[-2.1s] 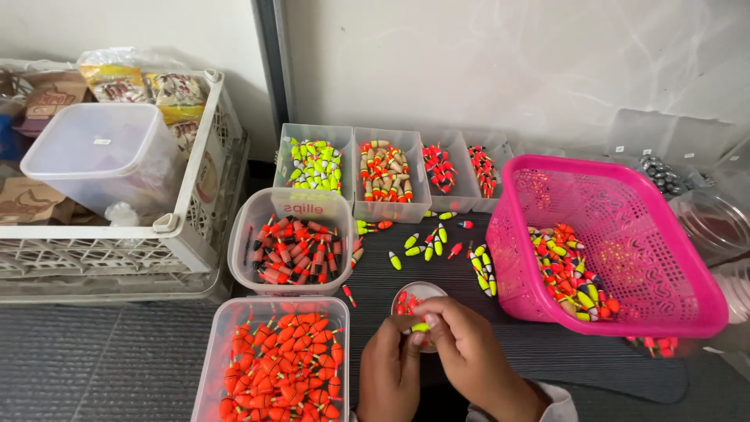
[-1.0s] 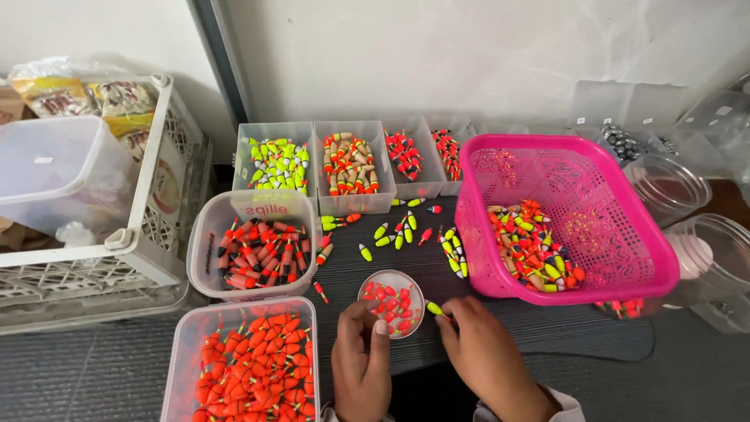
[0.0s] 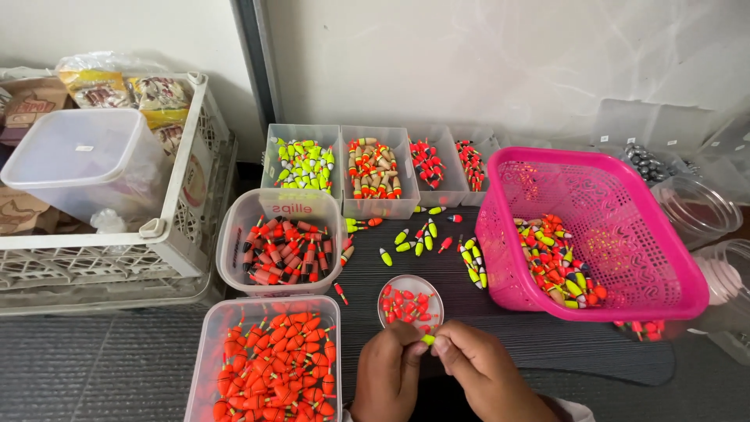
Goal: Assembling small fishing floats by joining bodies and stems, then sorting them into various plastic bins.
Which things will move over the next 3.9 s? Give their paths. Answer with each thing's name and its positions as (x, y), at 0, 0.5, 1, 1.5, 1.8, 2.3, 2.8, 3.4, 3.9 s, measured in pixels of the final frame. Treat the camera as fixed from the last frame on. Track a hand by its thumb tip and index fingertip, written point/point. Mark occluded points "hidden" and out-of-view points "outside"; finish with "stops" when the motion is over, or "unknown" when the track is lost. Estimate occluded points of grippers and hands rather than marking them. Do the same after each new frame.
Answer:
yellow float with white tip: (428, 340) (335, 197) hidden hidden hidden hidden hidden hidden hidden
slim red and black float: (340, 291) (340, 291) (339, 287) (408, 339) (421, 337) (450, 341) hidden hidden hidden
tan float with orange band: (347, 254) (347, 254) (347, 254) (347, 254) (347, 254) (347, 254) (347, 254) (373, 287) (400, 320)
left hand: (420, 345)/(420, 339) (422, 348)/(419, 341) (431, 367)/(415, 376) (394, 343)/(399, 335) (417, 346)/(417, 332) (422, 355)/(413, 328) (425, 351)/(424, 347) (426, 356)/(417, 365) (386, 343)/(395, 319)
right hand: (438, 341)/(433, 356) (369, 217)/(364, 197) (337, 296)/(352, 293) (419, 344)/(414, 336) (429, 338)/(422, 334) (478, 348)/(456, 337) (513, 150)/(511, 114) (347, 270)/(341, 259) (407, 322)/(401, 312)

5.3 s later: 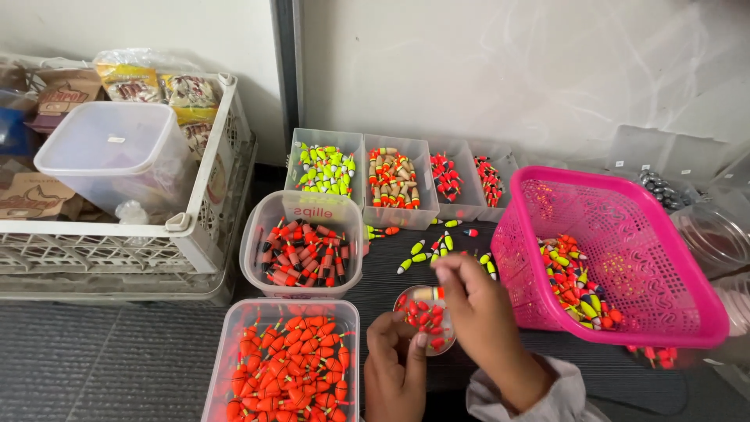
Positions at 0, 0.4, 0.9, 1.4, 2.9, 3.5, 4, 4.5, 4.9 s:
pink and red cylindrical float: (366, 249) (367, 245) (406, 308) (435, 344) hidden hidden hidden hidden hidden
yellow float with white tip: (374, 236) (374, 236) (374, 236) (374, 236) (374, 236) (374, 240) (430, 348) (432, 337) (362, 178)
left hand: (422, 337)/(405, 317) (430, 340)/(431, 335) (402, 344)/(392, 321) (424, 351)/(409, 339) (431, 353)/(435, 343) (433, 349)/(439, 341) (430, 353)/(436, 343) (424, 342)/(430, 331) (439, 347)/(435, 337)
right hand: (444, 267)/(436, 263) (381, 249)/(375, 239) (416, 314)/(421, 310) (459, 344)/(458, 342) (452, 285)/(446, 279) (384, 245)/(391, 246) (447, 355)/(439, 354) (446, 334)/(441, 336) (399, 191)/(389, 174)

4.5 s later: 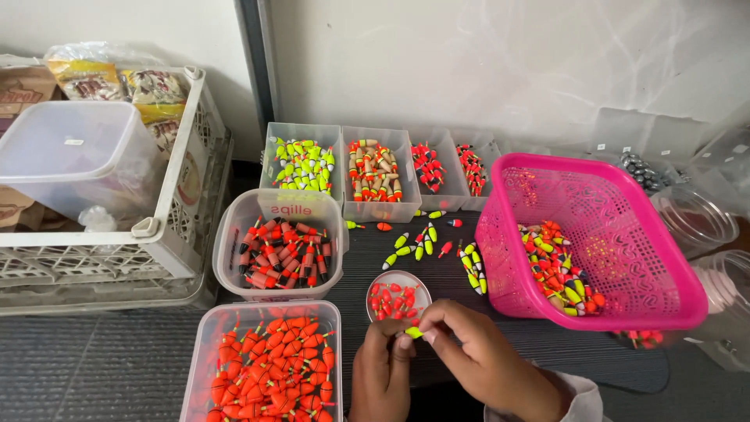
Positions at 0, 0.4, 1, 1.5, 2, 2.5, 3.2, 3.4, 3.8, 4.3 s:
yellow float with white tip: (412, 333) (336, 173) hidden hidden hidden hidden hidden hidden hidden hidden
yellow float with white and black tip: (352, 225) (352, 225) (353, 230) (427, 351) (435, 345) (419, 306) hidden hidden hidden hidden
left hand: (405, 338)/(411, 327) (421, 342)/(417, 332) (421, 345)/(421, 343) (426, 361)/(420, 359) (430, 354)/(434, 343) (425, 342)/(399, 307) (430, 344)/(428, 332) (437, 344)/(434, 329) (437, 342)/(437, 336) (434, 348)/(423, 328)
right hand: (427, 329)/(422, 332) (374, 185)/(363, 168) (363, 234)/(371, 239) (446, 356)/(442, 349) (452, 349)/(450, 352) (436, 305)/(439, 314) (453, 345)/(447, 317) (450, 328)/(458, 285) (455, 306)/(456, 275) (486, 333)/(482, 330)

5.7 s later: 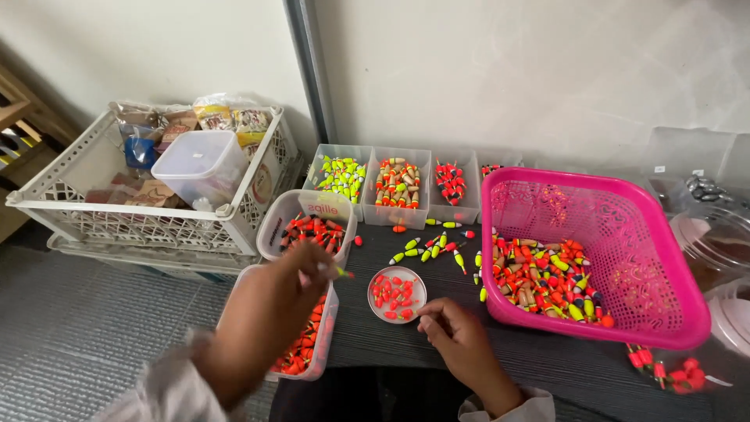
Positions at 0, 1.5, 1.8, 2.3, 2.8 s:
yellow float with white tip: hidden (429, 304) (444, 315) (413, 320) (405, 321)
left hand: (327, 275)/(329, 274) (405, 314)/(417, 298) (435, 324)/(429, 320) (411, 328)/(408, 321) (403, 328)/(402, 323)
right hand: (426, 321)/(419, 316) (442, 318)/(436, 329) (453, 313)/(449, 318) (428, 323)/(424, 328) (415, 321)/(416, 330)

